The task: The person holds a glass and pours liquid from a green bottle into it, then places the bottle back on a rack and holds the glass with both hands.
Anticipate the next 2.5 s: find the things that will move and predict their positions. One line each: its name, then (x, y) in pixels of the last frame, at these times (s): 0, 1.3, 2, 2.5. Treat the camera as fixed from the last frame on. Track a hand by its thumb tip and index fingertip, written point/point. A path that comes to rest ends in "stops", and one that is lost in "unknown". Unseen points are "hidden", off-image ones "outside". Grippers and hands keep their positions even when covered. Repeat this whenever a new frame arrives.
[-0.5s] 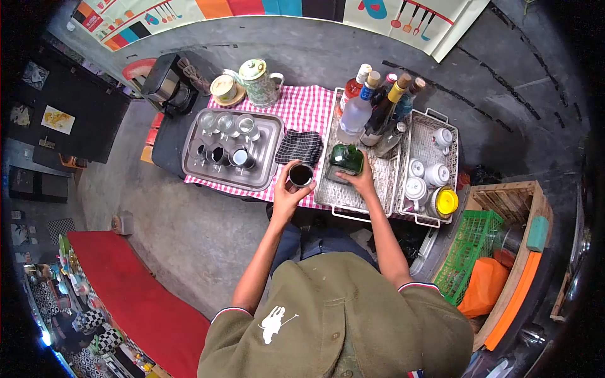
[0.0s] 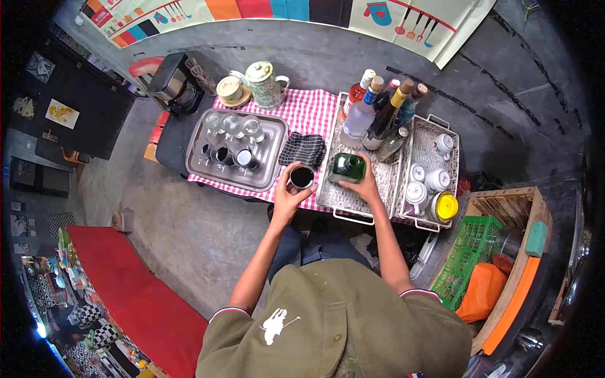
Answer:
glass of dark drink: (301, 179) (232, 168) (200, 160) (198, 150)
left hand: (316, 188)/(301, 163) (238, 181)/(233, 154) (203, 172)/(203, 146) (190, 167)/(188, 148)
right hand: (339, 183)/(359, 153) (233, 184)/(240, 157) (200, 171)/(206, 147) (192, 159)/(202, 138)

